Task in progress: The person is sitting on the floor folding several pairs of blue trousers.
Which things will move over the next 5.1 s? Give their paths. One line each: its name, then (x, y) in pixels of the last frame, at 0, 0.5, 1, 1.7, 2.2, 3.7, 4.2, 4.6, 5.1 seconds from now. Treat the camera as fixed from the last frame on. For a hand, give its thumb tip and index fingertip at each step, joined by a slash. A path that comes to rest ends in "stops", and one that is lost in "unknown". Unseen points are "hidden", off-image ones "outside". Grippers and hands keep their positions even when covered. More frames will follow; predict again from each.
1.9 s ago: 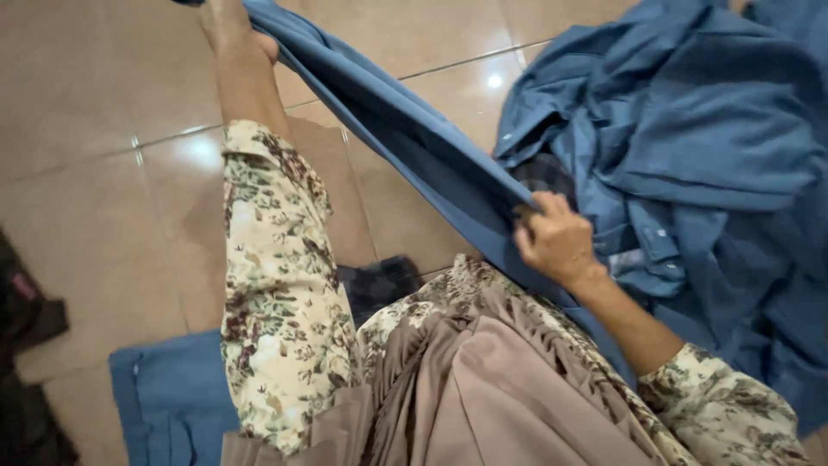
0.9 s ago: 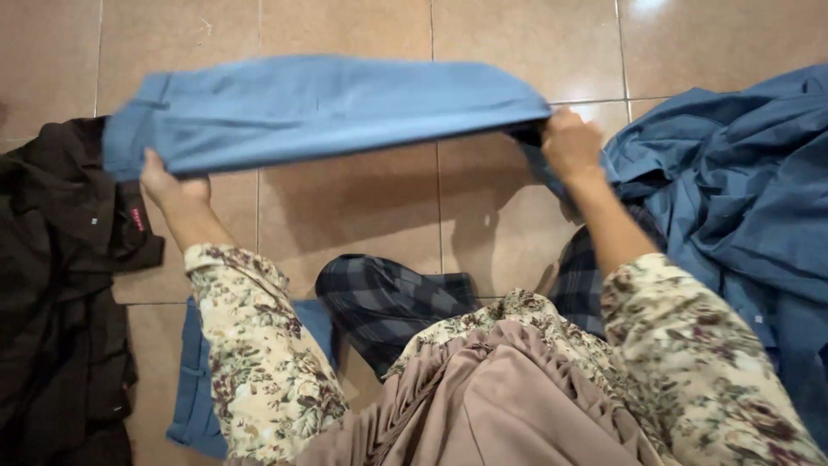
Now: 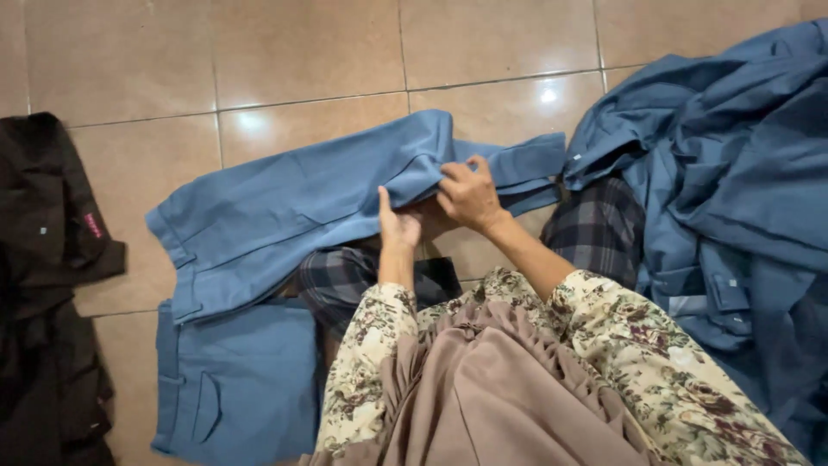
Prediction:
blue trousers: (349, 188) (310, 191) (334, 142) (355, 171) (437, 161) (435, 149) (458, 138) (462, 138) (412, 184)
left hand: (377, 183)/(400, 189) (286, 172)/(287, 182) (285, 169)/(295, 169) (363, 212)/(338, 194) (438, 227)/(452, 187) (458, 198)/(445, 168) (396, 186)/(396, 184) (416, 185)/(400, 194) (370, 223)/(376, 220)
right hand: (441, 186)/(445, 185) (496, 176)/(492, 179) (530, 109)/(526, 123) (528, 160)/(558, 147) (671, 109)/(675, 87) (589, 120)/(589, 108) (484, 120)/(492, 97) (470, 205)/(477, 165) (500, 233)/(473, 195)

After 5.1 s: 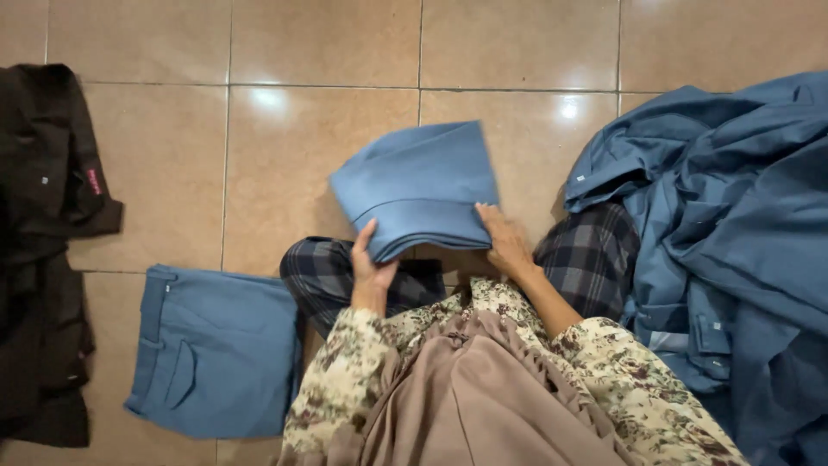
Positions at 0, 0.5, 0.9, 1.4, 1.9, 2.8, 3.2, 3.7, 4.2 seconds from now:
blue trousers: (420, 185) (447, 172) (462, 168) (474, 145) (220, 195) (256, 339) (244, 343) stops
left hand: (374, 218)/(379, 215) (451, 155)/(424, 124) (415, 208)/(386, 203) (423, 187)/(415, 191) (90, 332)/(100, 331) (282, 420)/(287, 425) (209, 416)/(183, 434) (252, 249)/(218, 245) (450, 199)/(439, 174)
right hand: (499, 245)/(478, 205) (506, 240)/(504, 228) (516, 214)/(531, 212) (509, 195)/(519, 187) (224, 247)/(225, 238) (290, 335)/(258, 330) (243, 328)/(214, 319) (296, 235)/(282, 211) (515, 212)/(532, 188)

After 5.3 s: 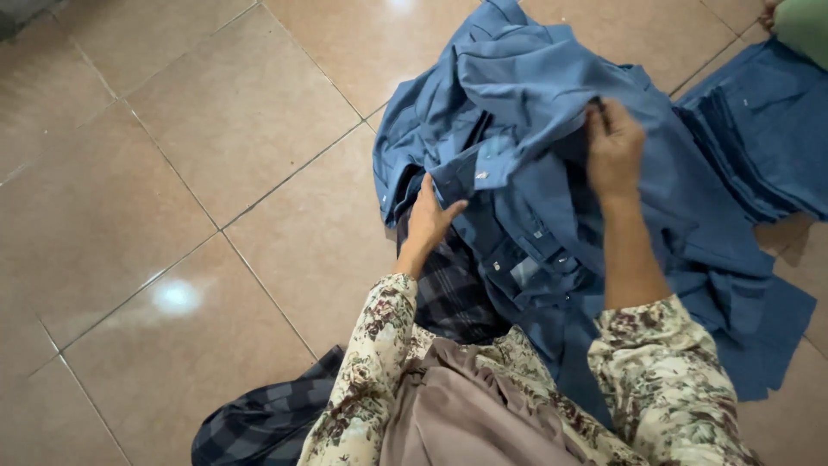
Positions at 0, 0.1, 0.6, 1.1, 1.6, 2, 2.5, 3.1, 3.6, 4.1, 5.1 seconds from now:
blue trousers: (556, 110) (549, 101) (581, 92) (535, 150) (499, 135) (412, 141) (467, 183) (380, 206) (269, 267) (229, 322) (221, 334)
left hand: (461, 202)/(428, 174) (454, 193)/(437, 183) (387, 155)/(374, 143) (391, 202)/(371, 199) (372, 186)/(368, 187) (241, 92)/(215, 71) (270, 131)/(221, 111) (78, 171)/(74, 174) (20, 375)/outside outside (93, 373)/(94, 369)
right hand: (591, 111)/(579, 110) (606, 94)/(594, 101) outside (467, 95)/(489, 72) (469, 59)/(475, 62) (369, 27)/(354, 26) (295, 169)/(276, 167) (432, 177)/(404, 175) (375, 250)/(352, 242) (358, 273)/(338, 261) (389, 170)/(389, 161)

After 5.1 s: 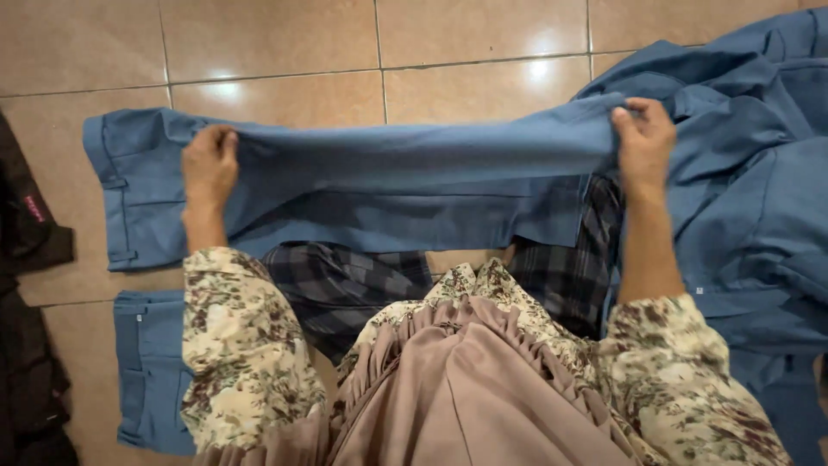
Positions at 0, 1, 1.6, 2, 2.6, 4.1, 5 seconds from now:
blue trousers: (362, 175) (344, 175) (363, 157) (334, 176) (334, 172) (411, 164) (333, 177)
left hand: (236, 138)/(237, 135) (361, 207)/(363, 197) (288, 153)/(293, 144) (326, 212)/(331, 210) (327, 212)/(331, 209) (463, 242)/(470, 205) (354, 207)/(349, 214)
right hand: (614, 116)/(622, 107) (503, 169)/(488, 154) (606, 141)/(607, 96) (573, 218)/(566, 213) (544, 180)/(562, 177) (647, 97)/(653, 54) (487, 182)/(498, 172)

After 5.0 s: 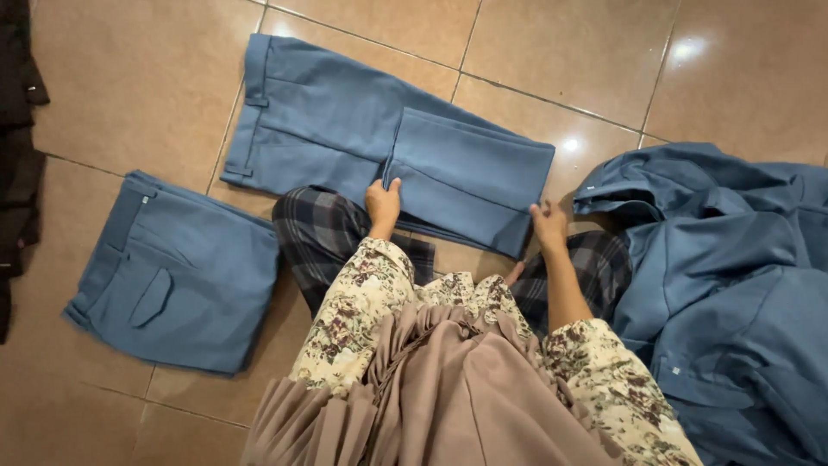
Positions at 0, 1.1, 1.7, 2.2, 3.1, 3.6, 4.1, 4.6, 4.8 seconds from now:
blue trousers: (388, 145) (486, 137) (473, 147) (392, 193) (486, 156) (429, 136) (62, 311) (191, 309) (189, 304)
left hand: (397, 181)/(389, 186) (407, 182)/(395, 167) (427, 184)/(405, 181) (389, 205)/(377, 193) (425, 175)/(404, 170) (378, 137)/(367, 136) (48, 418)/(39, 415) (242, 370)/(234, 377) (239, 367)/(229, 377)
right hand: (529, 205)/(542, 199) (530, 122)/(532, 112) (473, 238)/(493, 189) (460, 255)/(448, 232) (512, 217)/(531, 211) (478, 155)/(488, 154) (184, 257)/(189, 250) (265, 286)/(253, 260) (273, 280)/(248, 256)

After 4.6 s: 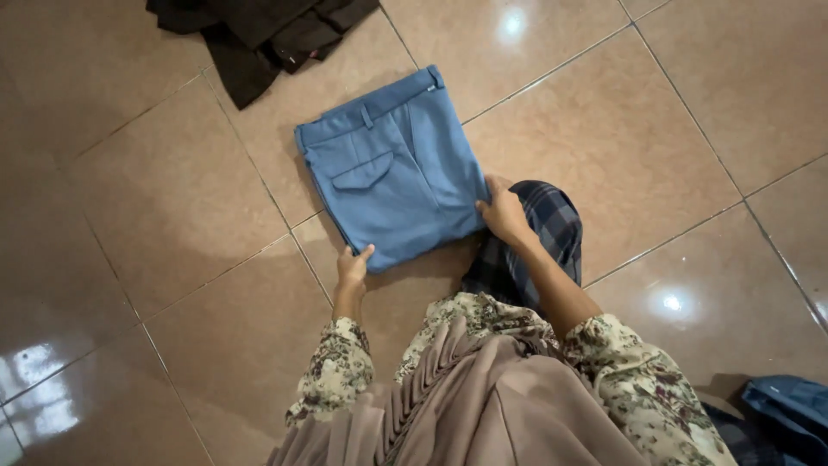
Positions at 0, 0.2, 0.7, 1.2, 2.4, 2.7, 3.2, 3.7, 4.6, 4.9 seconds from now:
left hand: (376, 245)/(356, 244) (372, 240)/(351, 240) (437, 128)/(425, 103) (602, 162)/(610, 139) outside outside outside outside outside outside
right hand: (476, 203)/(483, 179) (483, 204)/(487, 172) (525, 152)/(539, 119) (653, 223)/(685, 206) outside outside outside outside outside outside

